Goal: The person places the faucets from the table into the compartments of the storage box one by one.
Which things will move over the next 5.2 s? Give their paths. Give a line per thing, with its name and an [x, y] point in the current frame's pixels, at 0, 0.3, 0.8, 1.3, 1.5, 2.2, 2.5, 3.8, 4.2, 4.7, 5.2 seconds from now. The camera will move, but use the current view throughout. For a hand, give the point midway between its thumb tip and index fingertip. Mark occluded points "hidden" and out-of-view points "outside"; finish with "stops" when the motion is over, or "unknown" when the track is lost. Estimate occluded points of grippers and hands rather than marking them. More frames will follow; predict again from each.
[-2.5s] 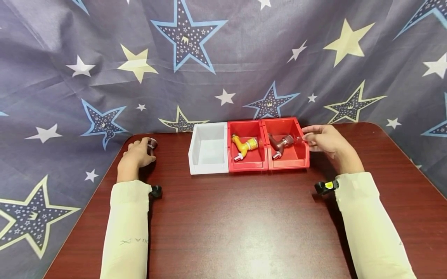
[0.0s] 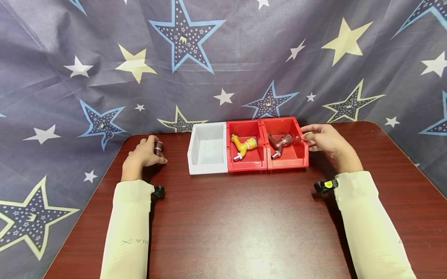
brown plastic faucet: [158, 147] [159, 148] [162, 146] [164, 140] [165, 136] [181, 127] [193, 126] [215, 142] [216, 145] stops
left hand: [158, 151] [158, 151] [161, 150] [163, 142] [164, 139] [181, 128] [194, 130] [212, 148] stops

